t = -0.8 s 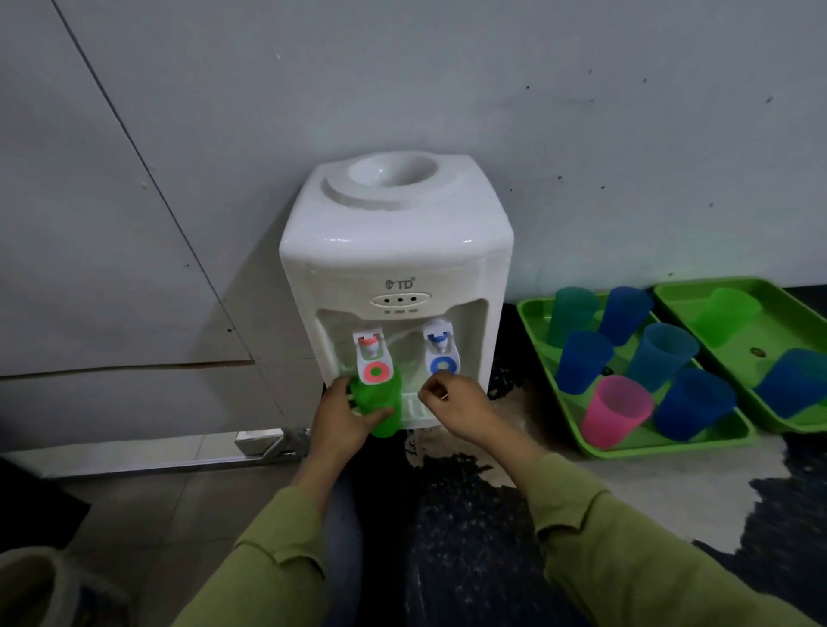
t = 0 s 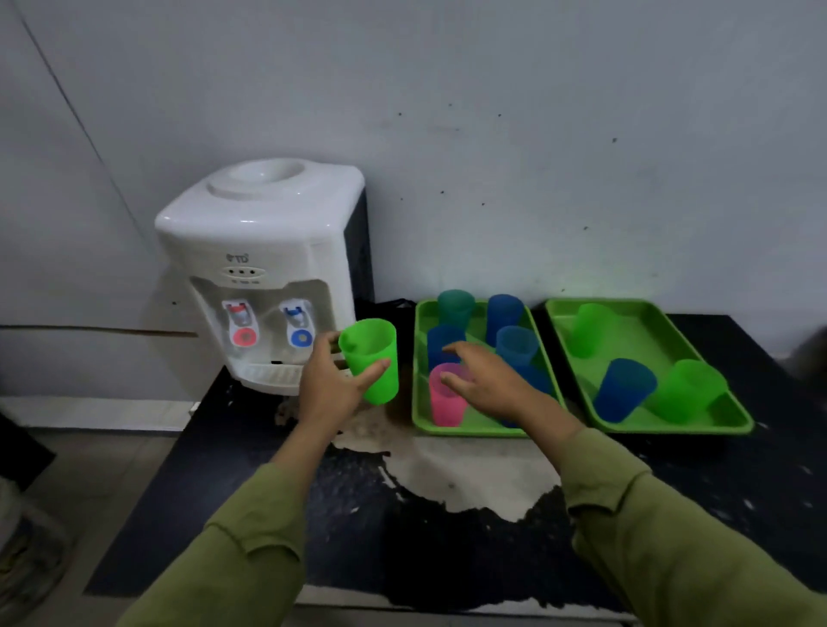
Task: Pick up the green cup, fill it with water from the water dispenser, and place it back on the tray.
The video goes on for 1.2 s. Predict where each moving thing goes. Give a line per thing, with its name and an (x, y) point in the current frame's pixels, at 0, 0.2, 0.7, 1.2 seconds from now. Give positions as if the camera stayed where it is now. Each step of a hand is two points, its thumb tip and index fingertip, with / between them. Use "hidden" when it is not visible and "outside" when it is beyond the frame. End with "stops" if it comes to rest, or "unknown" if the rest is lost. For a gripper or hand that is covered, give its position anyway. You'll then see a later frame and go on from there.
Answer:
green plastic cup: (372, 359) (440, 326) (604, 275) (676, 295)
left hand: (388, 363)/(349, 339) (456, 328)/(423, 298) (626, 277)/(582, 252) (694, 300)/(656, 273)
right hand: (438, 371)/(442, 344) (493, 352)/(499, 327) (645, 305)/(648, 289) (698, 343)/(693, 325)

